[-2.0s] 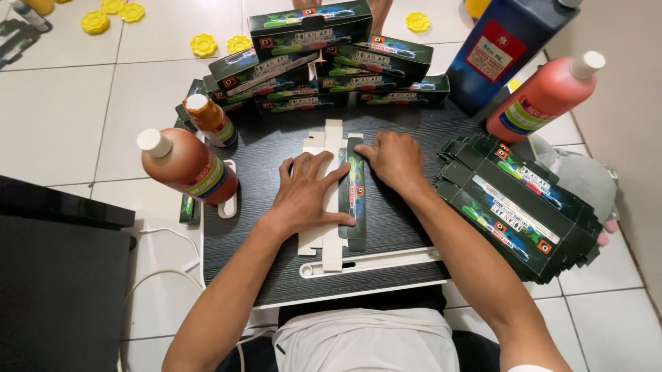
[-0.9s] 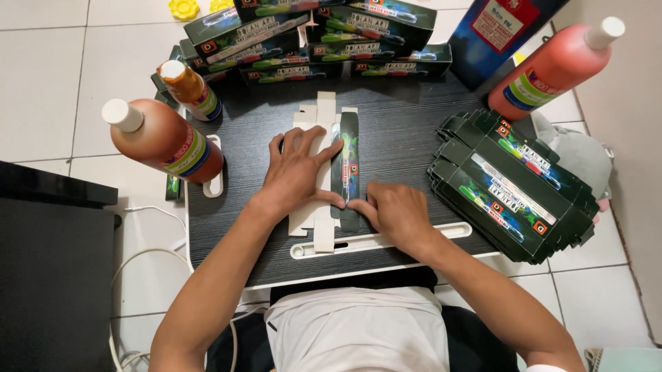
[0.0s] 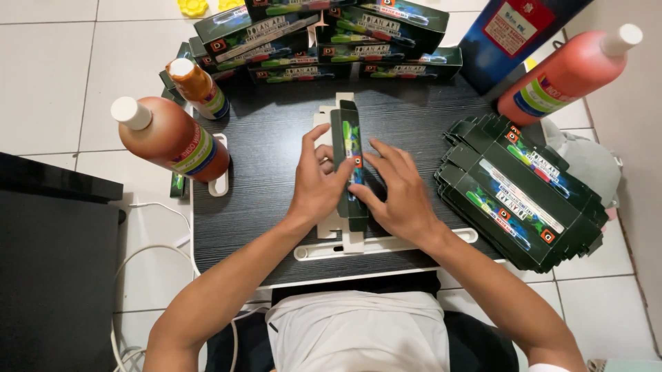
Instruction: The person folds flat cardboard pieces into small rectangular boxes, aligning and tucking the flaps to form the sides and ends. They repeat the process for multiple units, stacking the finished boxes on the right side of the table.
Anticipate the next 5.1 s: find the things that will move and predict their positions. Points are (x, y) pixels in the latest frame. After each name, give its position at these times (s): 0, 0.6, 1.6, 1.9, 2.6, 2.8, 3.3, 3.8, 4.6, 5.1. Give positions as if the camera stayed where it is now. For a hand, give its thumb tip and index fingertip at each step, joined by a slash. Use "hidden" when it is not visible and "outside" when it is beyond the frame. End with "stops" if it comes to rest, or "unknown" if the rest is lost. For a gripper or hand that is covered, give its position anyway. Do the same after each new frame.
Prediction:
left hand: (349, 163)/(324, 126) (330, 172)/(339, 148) (349, 201)/(341, 141) stops
right hand: (348, 187)/(362, 153) (329, 195)/(335, 159) (355, 130)/(378, 134) (356, 147)/(381, 151) (358, 185)/(385, 189) (360, 195)/(384, 199) (360, 220)/(383, 202) (357, 212)/(377, 185) (351, 153)/(374, 137) (352, 123)/(371, 128)

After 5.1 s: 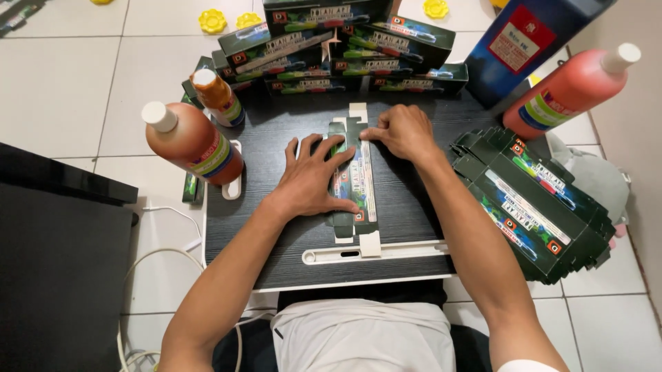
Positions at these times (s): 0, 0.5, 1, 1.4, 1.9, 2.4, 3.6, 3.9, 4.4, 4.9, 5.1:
left hand: (359, 212)/(354, 151) (363, 213)/(354, 150) (361, 212)/(352, 152) (362, 215)/(354, 152) (352, 168)/(302, 117) (356, 170)/(351, 166) (370, 195)/(358, 150) (367, 192)/(357, 149) (368, 205)/(358, 153) (369, 219)/(358, 153) (369, 220)/(357, 153)
right hand: (364, 136)/(382, 142) (363, 139)/(384, 146) (364, 168)/(385, 176) (367, 209)/(394, 210) (366, 213)/(396, 208) (389, 162)/(395, 146) (366, 159)/(379, 147) (371, 141)/(382, 143) (372, 134)/(389, 144) (372, 149)/(389, 153) (372, 162)/(390, 165)

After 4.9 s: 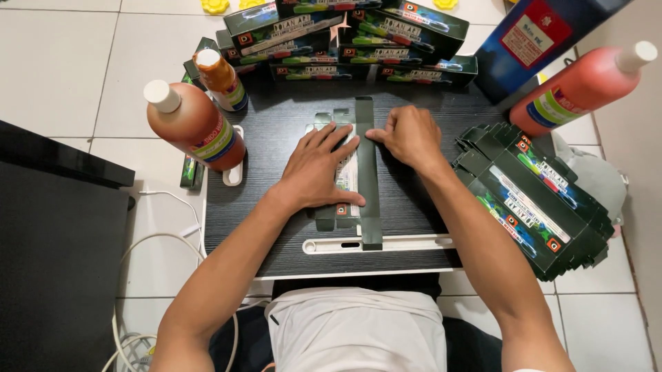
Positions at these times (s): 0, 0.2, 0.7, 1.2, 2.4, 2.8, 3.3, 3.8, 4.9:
left hand: (367, 207)/(357, 139) (366, 207)/(357, 140) (366, 209)/(356, 142) (366, 208)/(357, 141) (365, 207)/(357, 139) (366, 208)/(357, 140) (366, 207)/(357, 141) (366, 208)/(358, 141) (344, 144)/(330, 102)
right hand: (371, 137)/(389, 141) (371, 150)/(389, 154) (372, 194)/(394, 198) (375, 220)/(396, 220) (368, 183)/(390, 169) (366, 141)/(385, 139) (371, 122)/(391, 133) (373, 158)/(397, 170) (377, 214)/(403, 217)

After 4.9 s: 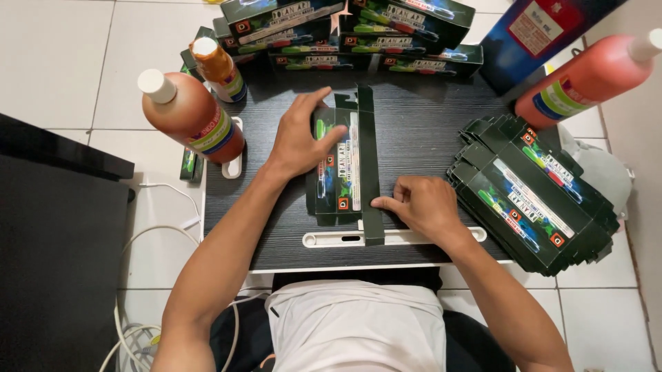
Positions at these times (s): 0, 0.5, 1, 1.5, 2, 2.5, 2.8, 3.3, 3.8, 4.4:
flat dark green printed cardboard box blank: (344, 163) (357, 155) (344, 132) (341, 132) (343, 130) (346, 131) (345, 132) (346, 131) (340, 121) (357, 158)
left hand: (343, 132)/(329, 89) (327, 114)/(287, 71) (351, 163)/(344, 166) (363, 170)/(356, 172) (362, 167)/(336, 157) (356, 174)/(335, 155) (352, 176)/(336, 156) (352, 177)/(337, 154) (358, 154)/(360, 152) (338, 136)/(321, 105)
right hand: (377, 205)/(403, 207) (397, 184)/(388, 155) (389, 136)/(406, 104) (382, 165)/(383, 164) (380, 153)/(385, 153) (363, 164)/(384, 152) (365, 161)/(384, 152) (364, 166)/(384, 151) (386, 127)/(401, 118) (404, 134)/(427, 107)

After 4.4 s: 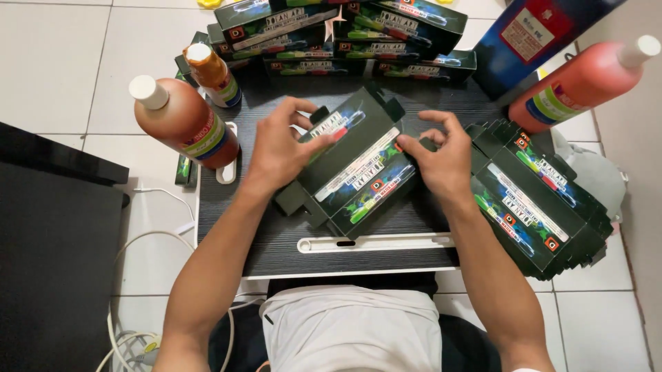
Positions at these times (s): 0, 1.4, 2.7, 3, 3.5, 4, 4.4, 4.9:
flat dark green printed cardboard box blank: (352, 163) (366, 173) (366, 175) (365, 175) (361, 174) (358, 174) (358, 169) (357, 164)
left hand: (332, 142)/(315, 110) (356, 194)/(351, 166) (374, 199)/(354, 158) (371, 199)/(352, 159) (356, 209)/(332, 176) (323, 166)/(322, 166) (327, 163)/(330, 159) (365, 205)/(339, 171)
right hand: (398, 139)/(420, 112) (373, 157)/(363, 129) (373, 159)/(370, 114) (370, 160)/(363, 119) (388, 141)/(389, 98) (377, 155)/(367, 126) (381, 128)/(378, 132) (374, 188)/(378, 150)

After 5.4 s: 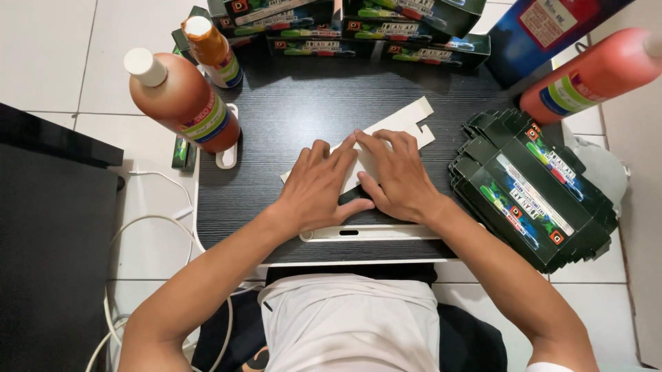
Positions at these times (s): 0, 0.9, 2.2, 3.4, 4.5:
flat dark green printed cardboard box blank: (360, 158) (358, 160) (364, 156) (365, 144) (349, 132)
left hand: (371, 203)/(353, 152) (345, 208)/(319, 155) (357, 180)/(353, 150) (333, 124)/(324, 124) (360, 190)/(357, 162)
right hand: (361, 172)/(356, 135) (395, 130)/(391, 115) (384, 144)/(378, 121) (396, 151)/(406, 124) (397, 157)/(386, 151)

